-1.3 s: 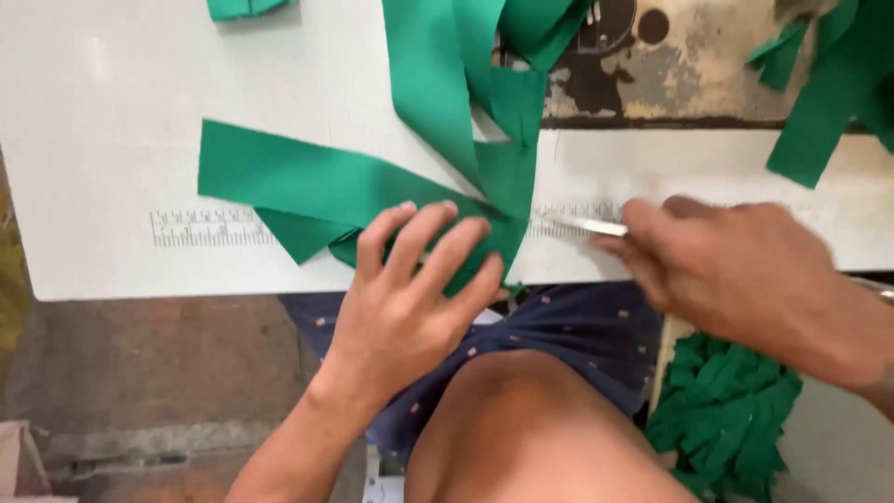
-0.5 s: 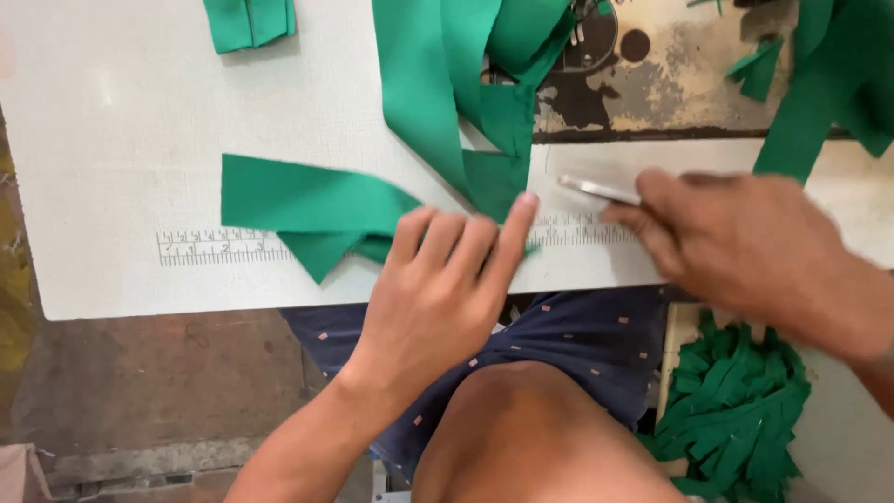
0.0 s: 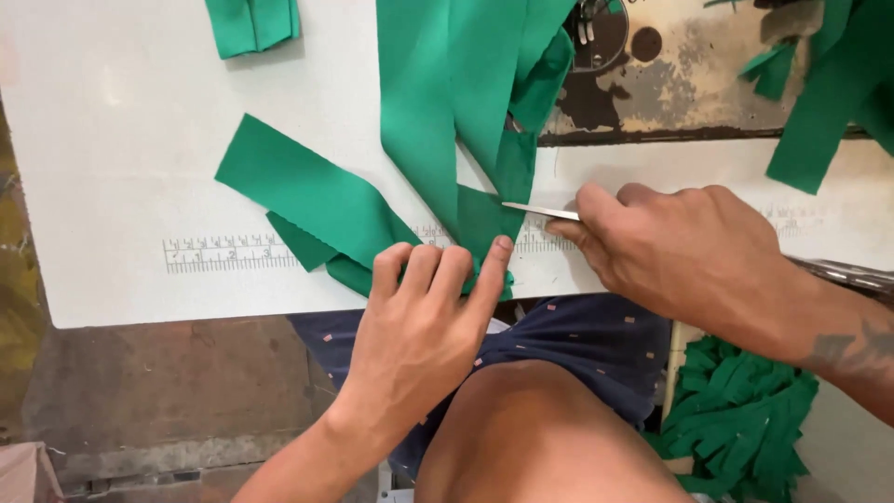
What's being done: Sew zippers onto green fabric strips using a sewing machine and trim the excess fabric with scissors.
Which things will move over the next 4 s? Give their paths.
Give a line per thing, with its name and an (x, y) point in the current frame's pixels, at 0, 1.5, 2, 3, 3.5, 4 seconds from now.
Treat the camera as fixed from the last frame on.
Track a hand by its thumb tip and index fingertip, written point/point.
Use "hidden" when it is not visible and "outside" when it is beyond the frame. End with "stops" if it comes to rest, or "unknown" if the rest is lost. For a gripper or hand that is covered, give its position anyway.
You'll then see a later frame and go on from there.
metal scissors: (573, 215) (795, 305) (645, 260) (681, 227) (653, 134) (617, 262)
chain of sewn green fabric strips: (461, 98) (519, 58) (513, 102) (532, 109) (556, 87) (549, 108)
green fabric strips: hidden (432, 127) (400, 141) (404, 164) (379, 199) (324, 282)
left hand: (466, 275)/(503, 243) (472, 252)/(512, 219) (557, 281)/(558, 220) (512, 285)/(541, 281) (474, 317)/(514, 287) (444, 297)/(512, 281)
right hand: (562, 237)/(624, 228) (764, 312)/(774, 330) (635, 287)/(672, 264) (668, 262)/(690, 243) (650, 163)/(645, 105) (612, 288)/(646, 264)

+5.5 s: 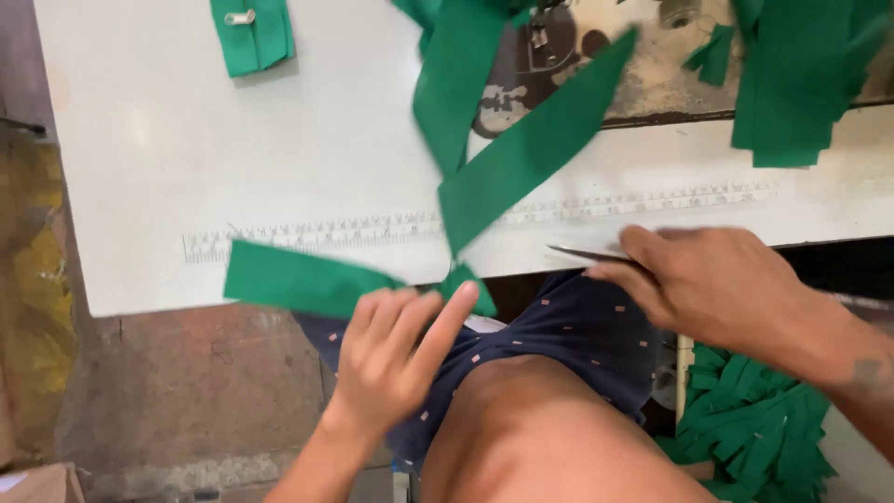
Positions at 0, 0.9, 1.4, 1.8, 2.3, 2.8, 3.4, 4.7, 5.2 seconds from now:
metal scissors: (615, 258) (576, 307) (835, 352) (744, 255) (603, 178) (551, 223) (526, 244) (517, 207) (499, 213)
chain of sewn green fabric strips: (468, 105) (509, 99) (509, 99) (472, 87) (406, 73) (406, 83) (444, 96) (395, 115) (400, 100)
green fabric strips: (321, 282) (472, 372) (835, 65) hidden hidden hidden hidden hidden hidden
green fabric strips: hidden (542, 166) (542, 166) (534, 156) (490, 202) (200, 197) (281, 274) (254, 265) (250, 276)
left hand: (436, 325)/(466, 290) (473, 388)/(490, 388) (855, 33)/outside (487, 233)/(455, 149) (452, 208)/(458, 195) (405, 240)/(398, 198) (484, 277)/(465, 218) (424, 260)/(434, 251) (410, 261)/(419, 274)
right hand: (599, 285)/(646, 264) (557, 322)/(593, 315) (879, 336)/(808, 361) (744, 257)/(729, 300) (605, 197)/(577, 183) (539, 248)/(584, 229) (521, 264)/(566, 244) (507, 222)/(549, 195) (485, 231)/(535, 206)

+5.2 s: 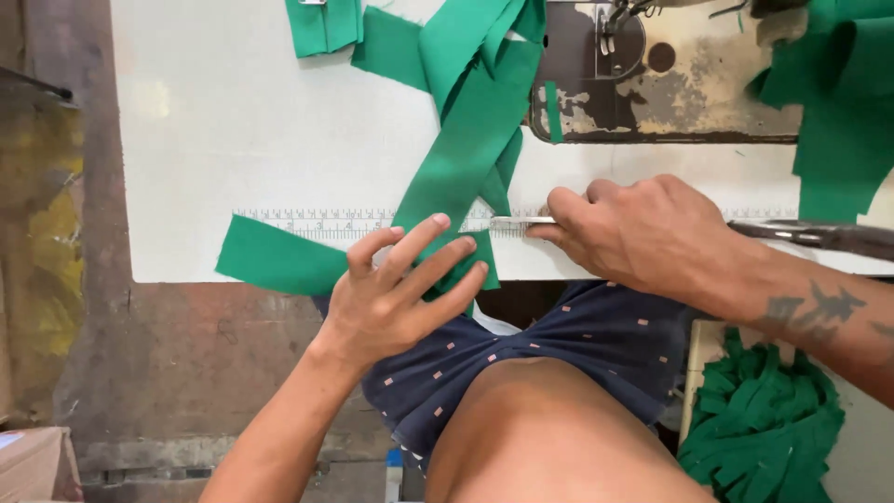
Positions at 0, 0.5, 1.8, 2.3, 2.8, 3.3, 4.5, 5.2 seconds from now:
metal scissors: (552, 221) (818, 270) (527, 238) (676, 224) (633, 229) (609, 226) (585, 197) outside
chain of sewn green fabric strips: (482, 98) outside (521, 30) (553, 20) (540, 44) stops
green fabric strips: (307, 263) (662, 375) hidden hidden hidden hidden hidden hidden
green fabric strips: hidden hidden (500, 202) (523, 207) (411, 174) (403, 170) (404, 212) (808, 140)
left hand: (468, 262)/(476, 276) (702, 375)/(675, 345) (530, 158)/(542, 97) (535, 66)/(563, 34) (569, 260)/(559, 197) (569, 260)/(550, 198) (542, 266)/(539, 237) outside
right hand: (535, 237)/(590, 217) (786, 283)/(809, 290) (500, 256)/(533, 228) (676, 238)/(674, 217) (623, 250)/(670, 227) (591, 247)/(631, 222) (557, 213)/(630, 203) outside/(852, 399)

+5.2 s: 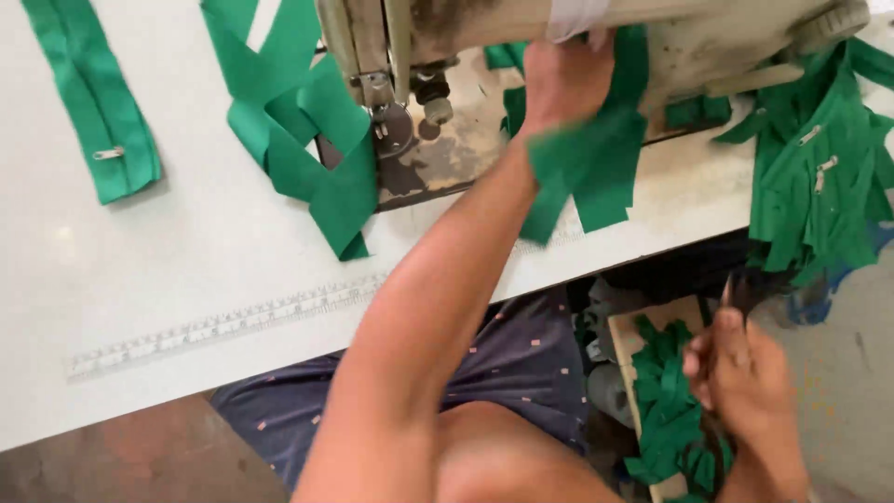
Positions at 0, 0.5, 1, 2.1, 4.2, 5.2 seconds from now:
metal scissors: (729, 319) (605, 275) (497, 253) (440, 251) (688, 291) (474, 291)
chain of sewn green fabric strips: (300, 126) (277, 120) (262, 140) (267, 193) (255, 177) (207, 234)
green fabric strips: hidden (330, 245) (300, 264) (318, 328) (535, 296) hidden
left hand: (603, 26)/(590, 39) (303, 210)/(302, 198) (325, 257)/(293, 217) (353, 320)/(315, 278) (529, 218)/(519, 250) (344, 301)/(297, 263)
right hand: (726, 305)/(693, 363) (596, 286)/(586, 299) (452, 276)/(488, 269) (406, 275)/(446, 253) (671, 289)/(650, 317) (456, 309)/(492, 311)

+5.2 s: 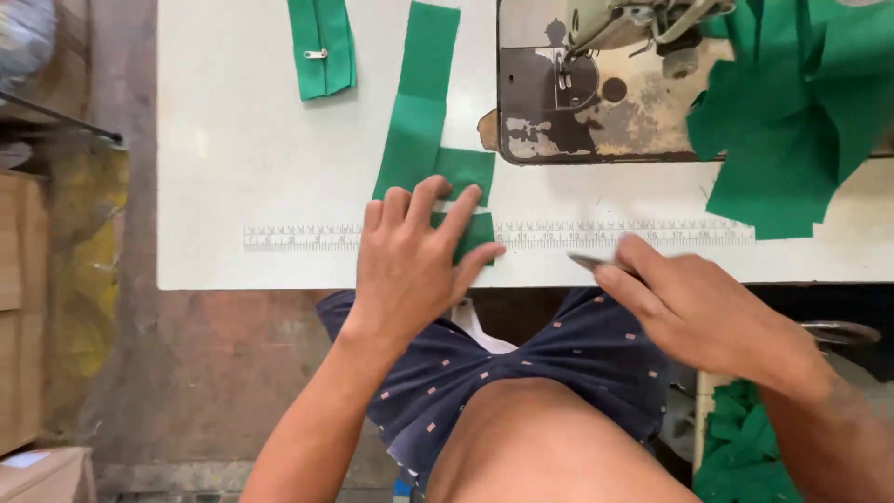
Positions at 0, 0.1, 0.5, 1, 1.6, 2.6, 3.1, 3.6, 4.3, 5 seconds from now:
metal scissors: (603, 267) (603, 238) (561, 230) (800, 279) (844, 172) stops
chain of sewn green fabric strips: (416, 140) (411, 150) (403, 152) (431, 166) (766, 283) hidden hidden hidden hidden hidden
green zipper: hidden hidden hidden hidden hidden outside (576, 273) (505, 132) (508, 140) (510, 131)
left hand: (502, 239)/(470, 191) (511, 247)/(472, 200) (517, 251)/(474, 205) (527, 266)/(500, 284) (755, 176)/(760, 183) (789, 279)/(781, 266) (582, 160)/(613, 169) (510, 146)/(499, 74) (517, 164)/(500, 83) (516, 149)/(500, 64)
right hand: (604, 276)/(640, 289) (579, 250)/(615, 253) (527, 238)/(574, 223) (656, 248)/(659, 200) (809, 231)/(788, 161) outside (617, 345)/(613, 351) (607, 257)/(614, 235) (528, 221)/(527, 208) (541, 253)/(531, 213)

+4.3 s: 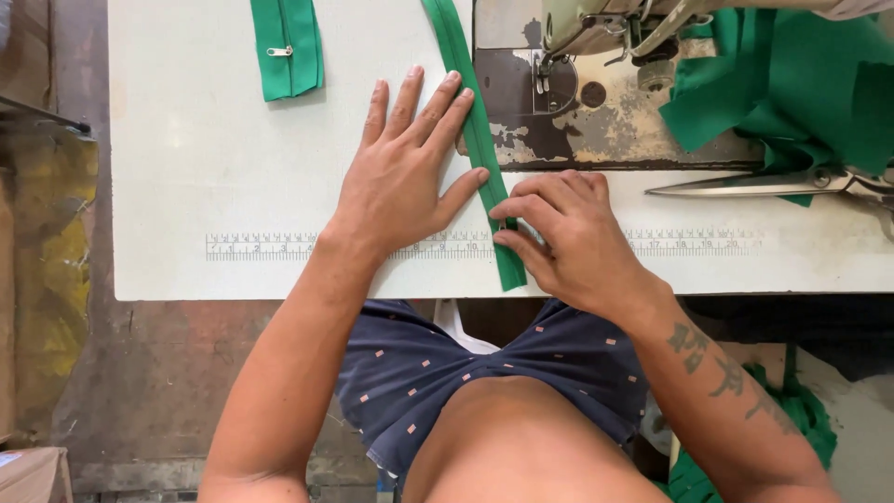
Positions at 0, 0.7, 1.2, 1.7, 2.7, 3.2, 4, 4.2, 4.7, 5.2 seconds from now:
green fabric strip: hidden hidden hidden (625, 259) (562, 285) (550, 356) (553, 342) (539, 308) (556, 326) (557, 346)
left hand: (488, 172)/(469, 90) (485, 157)/(469, 71) (479, 103)/outside (631, 240)/(637, 249) (555, 322)/(521, 294) (548, 350)/(549, 339) (543, 338)/(533, 343) (543, 324)/(533, 334) (577, 343)/(577, 302) (559, 315)/(555, 331)
right hand: (497, 230)/(497, 218) (508, 264)/(498, 224) (664, 180)/(718, 139) (663, 299)/(681, 278) (602, 277)/(615, 275) (572, 365)/(571, 313) (565, 340)/(569, 326) (545, 356)/(560, 328) (572, 336)/(581, 318) (575, 327)/(579, 315)

